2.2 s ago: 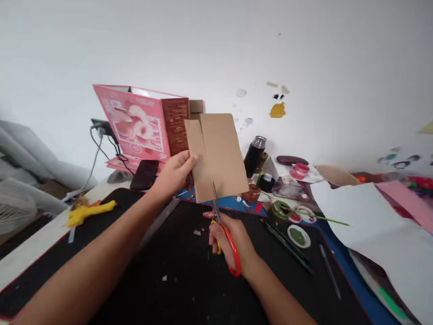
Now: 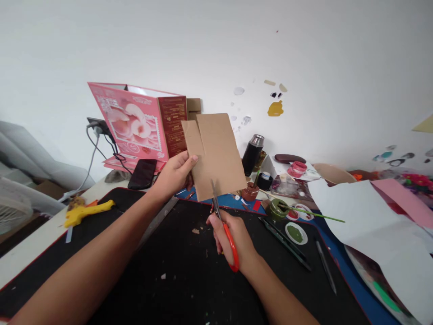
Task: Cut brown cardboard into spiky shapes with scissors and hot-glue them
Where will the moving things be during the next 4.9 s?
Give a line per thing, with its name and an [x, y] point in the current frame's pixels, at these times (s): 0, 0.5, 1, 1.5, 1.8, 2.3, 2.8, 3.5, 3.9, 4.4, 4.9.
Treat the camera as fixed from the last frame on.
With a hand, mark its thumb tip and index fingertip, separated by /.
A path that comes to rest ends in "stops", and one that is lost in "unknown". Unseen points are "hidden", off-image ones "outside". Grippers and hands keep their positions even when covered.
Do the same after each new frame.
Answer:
right hand: [209, 213]/[207, 227] [209, 214]/[209, 229] [205, 216]/[206, 226] [199, 227]/[201, 217] [204, 221]/[202, 218] [206, 220]/[203, 217] [207, 218]/[205, 219] [211, 212]/[210, 228] [212, 212]/[211, 228] [211, 213]/[211, 230] [209, 215]/[210, 228]

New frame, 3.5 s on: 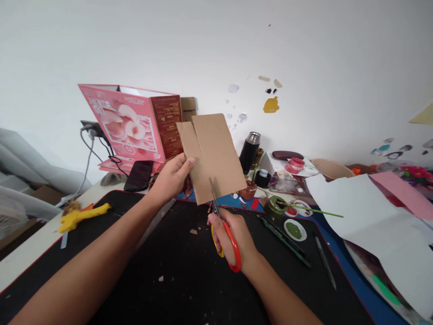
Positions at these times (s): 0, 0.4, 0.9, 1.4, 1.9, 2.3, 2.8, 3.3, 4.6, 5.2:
right hand: [208, 212]/[208, 228] [208, 212]/[209, 228] [208, 213]/[209, 230] [206, 215]/[208, 228] [194, 227]/[202, 221] [199, 222]/[201, 219] [204, 217]/[203, 223] [204, 216]/[205, 225] [208, 213]/[210, 229] [206, 214]/[210, 228]

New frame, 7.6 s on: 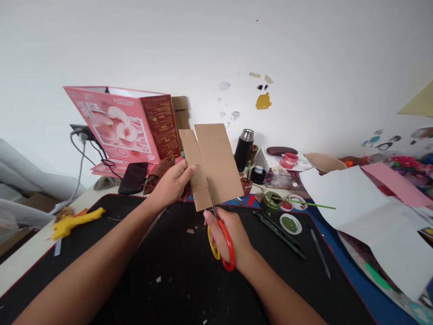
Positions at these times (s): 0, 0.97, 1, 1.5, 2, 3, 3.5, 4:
brown cardboard piece: [210, 166] [210, 165] [210, 165] [210, 163] [209, 158] [199, 153] [209, 160] [209, 161]
right hand: [204, 211]/[207, 227] [205, 211]/[207, 228] [205, 211]/[207, 229] [197, 217]/[203, 225] [199, 216]/[202, 218] [198, 219]/[199, 217] [199, 216]/[202, 219] [202, 213]/[203, 218]

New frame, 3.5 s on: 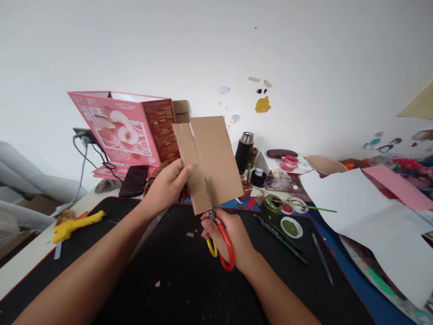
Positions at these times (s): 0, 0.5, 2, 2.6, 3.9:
left hand: [197, 166]/[191, 175] [196, 166]/[192, 175] [201, 170]/[193, 179] stops
right hand: [199, 220]/[202, 223] [202, 216]/[203, 221] [201, 216]/[207, 229] stops

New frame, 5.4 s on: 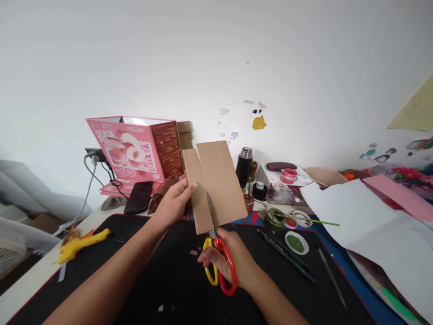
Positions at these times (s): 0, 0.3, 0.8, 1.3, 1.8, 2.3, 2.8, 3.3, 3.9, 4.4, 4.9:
brown cardboard piece: [214, 185] [213, 184] [205, 176] [192, 162] [215, 177] [215, 181] [186, 251] [189, 193] [196, 204] [196, 209] [195, 212]
red and yellow scissors: [215, 241] [215, 239] [214, 239] [228, 225] [238, 227] [240, 225] [238, 224] [233, 225] stops
left hand: [203, 183]/[197, 193] [203, 183]/[196, 192] [191, 176]/[185, 183] [187, 173]/[179, 176] [211, 192]/[207, 195] [164, 163]/[157, 156] [196, 205]/[197, 199] [185, 174]/[182, 178] [196, 180]/[192, 186] [195, 183]/[194, 188] [198, 187]/[198, 194]
right hand: [202, 250]/[202, 244] [200, 245]/[200, 241] [195, 242]/[197, 239] [216, 218]/[212, 221] [228, 210]/[227, 223] [231, 208]/[230, 225] [224, 215]/[225, 222] [225, 215]/[221, 225] [218, 219]/[220, 228] [216, 220]/[218, 225] [215, 224]/[222, 223]

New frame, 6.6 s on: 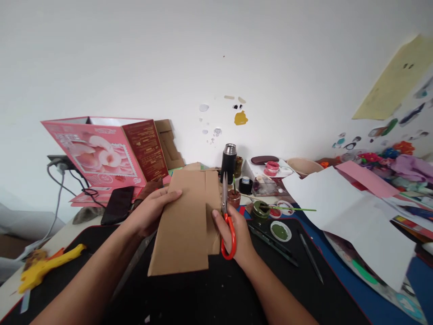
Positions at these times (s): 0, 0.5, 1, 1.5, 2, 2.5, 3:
brown cardboard piece: [188, 219] [163, 177] [163, 180] [176, 200] [187, 217] [185, 221] [181, 226]
red and yellow scissors: [226, 217] [212, 227] [202, 237] [204, 234] [213, 229] [212, 229] [209, 234]
left hand: [185, 190]/[183, 195] [144, 170]/[143, 170] [147, 170]/[148, 172] [169, 178]/[168, 178] [181, 194]/[178, 200] [181, 199]/[180, 201] [179, 209]/[179, 205]
right hand: [209, 211]/[210, 208] [205, 220]/[196, 225] [196, 248]/[182, 236] [198, 228]/[195, 241] [201, 222]/[196, 236] [198, 225]/[195, 236] [193, 229]/[197, 241]

